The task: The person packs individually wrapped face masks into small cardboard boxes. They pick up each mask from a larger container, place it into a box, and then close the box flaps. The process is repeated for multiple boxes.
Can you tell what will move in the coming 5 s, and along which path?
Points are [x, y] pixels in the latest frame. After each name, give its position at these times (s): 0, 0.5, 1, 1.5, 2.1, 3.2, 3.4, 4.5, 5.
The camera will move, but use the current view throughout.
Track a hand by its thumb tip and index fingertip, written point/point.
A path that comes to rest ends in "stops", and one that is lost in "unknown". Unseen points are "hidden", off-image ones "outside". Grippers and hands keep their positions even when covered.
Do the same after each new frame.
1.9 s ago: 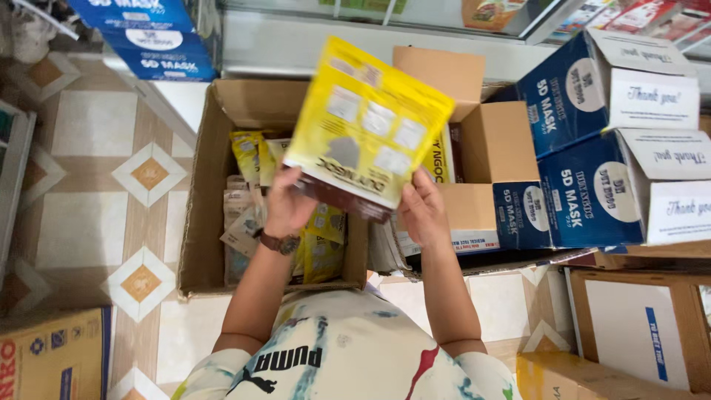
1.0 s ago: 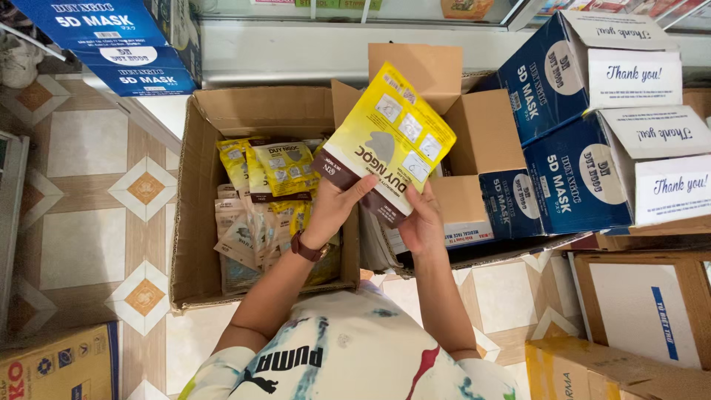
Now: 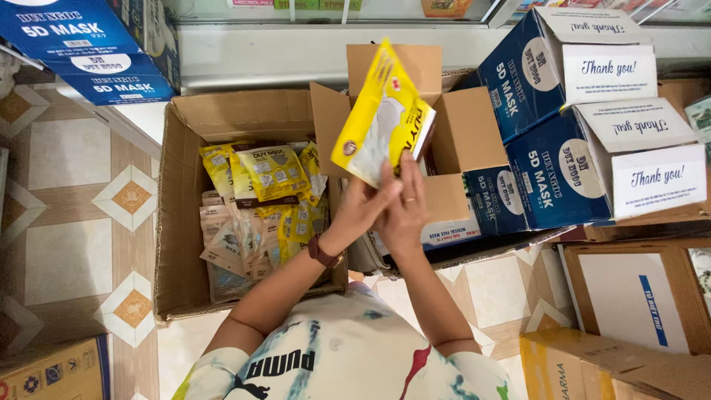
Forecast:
yellow Duy Ngoc mask pack: [384, 117] [384, 204] [475, 102] [406, 131] [402, 140] [367, 140] stops
yellow Duy Ngoc mask pack: [273, 170] [273, 170] [273, 170] [273, 170] [273, 170] [273, 172] [273, 173] [261, 150] [219, 112]
left hand: [394, 186]/[390, 159] [357, 196]/[359, 186] [354, 189]/[358, 162] [381, 226]/[386, 207] [381, 227]/[388, 207] [280, 197]/[274, 187] [277, 197]/[271, 187] [247, 180]/[235, 170] [249, 175]/[264, 147]
right hand: [382, 185]/[387, 164] [412, 202]/[427, 149] [510, 115]/[526, 87] [441, 128]/[435, 120] [426, 143]/[425, 130] [382, 171]/[381, 169] [384, 172]/[382, 171] [384, 170]/[384, 168] [385, 166]/[386, 151]

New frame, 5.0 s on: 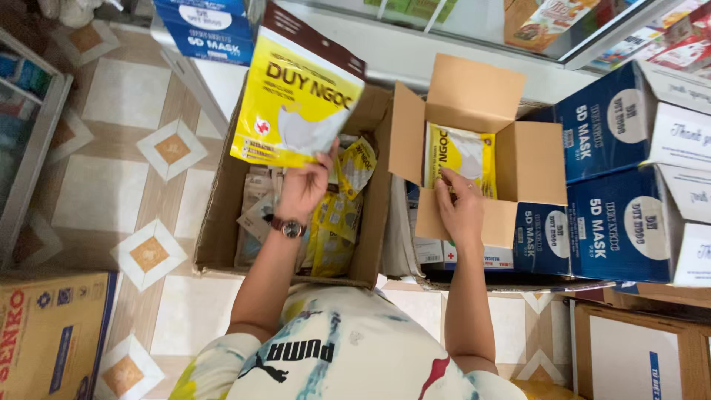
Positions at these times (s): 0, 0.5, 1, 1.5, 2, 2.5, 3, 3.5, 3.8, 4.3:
yellow Duy Ngoc mask pack: [298, 91] [442, 164] [454, 156] [455, 156] [471, 146] [458, 149] [453, 156] stops
yellow Duy Ngoc mask pack: [332, 160] [332, 160] [332, 160] [332, 160] [332, 160] [332, 160] [332, 160] [332, 160] [332, 160] [308, 163]
left hand: [307, 157]/[326, 134] [400, 195]/[426, 194] [418, 186]/[422, 175] [416, 166]/[432, 163] [400, 175]/[404, 156] [389, 176]/[392, 156] [389, 175]/[393, 155] [390, 175]/[393, 155] [366, 164]/[358, 134] [292, 171]/[280, 160]
right hand: [439, 181]/[444, 168] [482, 192]/[476, 174] [491, 203]/[499, 184] [495, 191]/[490, 167] [497, 181]/[494, 156] [477, 177]/[476, 156] [455, 182]/[464, 163] [442, 183]/[446, 183] [442, 185]/[448, 177] [440, 191]/[439, 187]

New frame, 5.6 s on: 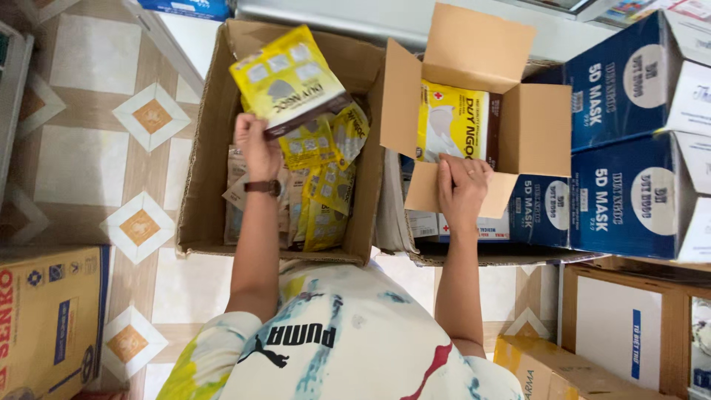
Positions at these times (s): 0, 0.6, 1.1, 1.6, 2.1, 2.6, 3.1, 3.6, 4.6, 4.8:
yellow Duy Ngoc mask pack: [289, 82] [431, 144] [510, 195] [537, 80] [458, 106] [455, 116] [450, 120] [456, 118] [471, 118] [471, 118]
left hand: [263, 120]/[255, 123] [356, 155]/[355, 144] [424, 175]/[430, 179] [418, 186]/[422, 166] [417, 186]/[422, 148] [419, 187]/[424, 151] [418, 187]/[425, 154] [418, 186]/[428, 153] [307, 156]/[295, 145] [307, 153]/[295, 142]
right hand: [444, 161]/[442, 158] [467, 161]/[499, 130] [527, 191]/[528, 178] [573, 110]/[582, 96] [504, 111]/[520, 94] [496, 121]/[523, 102] [462, 132]/[482, 110] [437, 135]/[438, 121] [440, 146]/[440, 142] [441, 147]/[441, 141]

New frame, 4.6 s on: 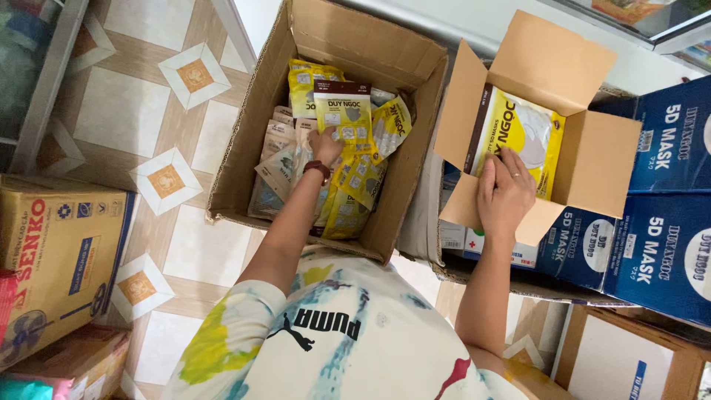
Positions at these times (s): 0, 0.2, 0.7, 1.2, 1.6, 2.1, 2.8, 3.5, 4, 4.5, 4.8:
yellow Duy Ngoc mask pack: [343, 117] [344, 116] [348, 116] [338, 60] [340, 60] [477, 154] [559, 140] [524, 135] [534, 134] [525, 129] [525, 129]
left hand: [343, 139]/[334, 125] [344, 136]/[334, 122] [342, 125]/[338, 122] [318, 99]/[318, 81] [334, 94]/[367, 91] [436, 152]/[473, 168] [444, 179]/[465, 181] [439, 175]/[459, 178] [436, 176]/[457, 176] [410, 174]/[424, 173] [364, 131]/[369, 124]
right hand: [491, 161]/[491, 156] [492, 162]/[492, 156] [492, 162]/[493, 158] [496, 157]/[497, 153] [502, 153]/[517, 138] [525, 194]/[513, 165] [583, 171]/[656, 195] [561, 181]/[570, 171] [476, 157]/[480, 138] [481, 159]/[490, 142] [489, 159]/[495, 145]

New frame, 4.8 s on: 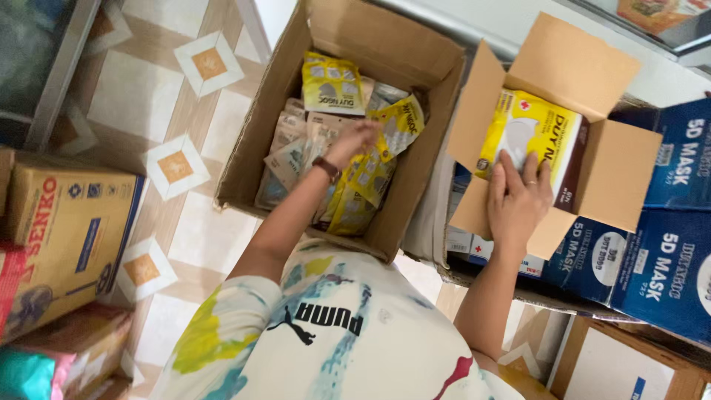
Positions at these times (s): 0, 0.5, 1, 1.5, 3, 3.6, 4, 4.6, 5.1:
yellow Duy Ngoc mask pack: [367, 176] [370, 171] [375, 162] [368, 152] [563, 159] [581, 251] [580, 200] [543, 146] [542, 143]
left hand: [372, 130]/[378, 124] [360, 166]/[352, 145] [351, 151]/[359, 134] [356, 129]/[365, 122] [467, 175]/[480, 149] [478, 195]/[520, 201] [498, 185]/[528, 179] [482, 158]/[493, 148] [485, 186]/[491, 149]
right hand: [498, 166]/[505, 152] [498, 164]/[504, 151] [496, 161]/[505, 147] [501, 160]/[510, 146] [525, 216]/[533, 203] [561, 238]/[590, 206] [568, 231]/[622, 215] [554, 171]/[571, 154] [501, 150]/[529, 121]

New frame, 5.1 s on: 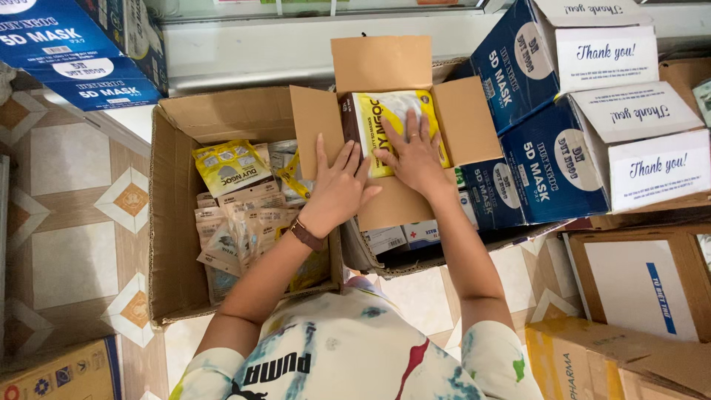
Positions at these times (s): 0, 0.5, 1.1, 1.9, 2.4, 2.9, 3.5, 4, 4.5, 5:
left hand: [377, 189]/[364, 158] [374, 195]/[361, 162] [287, 174]/[285, 158] [322, 189]/[318, 163] [331, 190]/[328, 158] [338, 195]/[348, 162] [352, 208]/[360, 164] [363, 208]/[374, 166] [363, 163]/[346, 128] [358, 113]/[324, 72]
right hand: [375, 153]/[383, 119] [370, 152]/[379, 118] [469, 143]/[477, 129] [516, 172]/[525, 161] [514, 161]/[507, 145] [461, 153]/[463, 145] [451, 149]/[452, 141] [457, 152]/[426, 145] [467, 122]/[447, 114] [435, 138]/[450, 119]

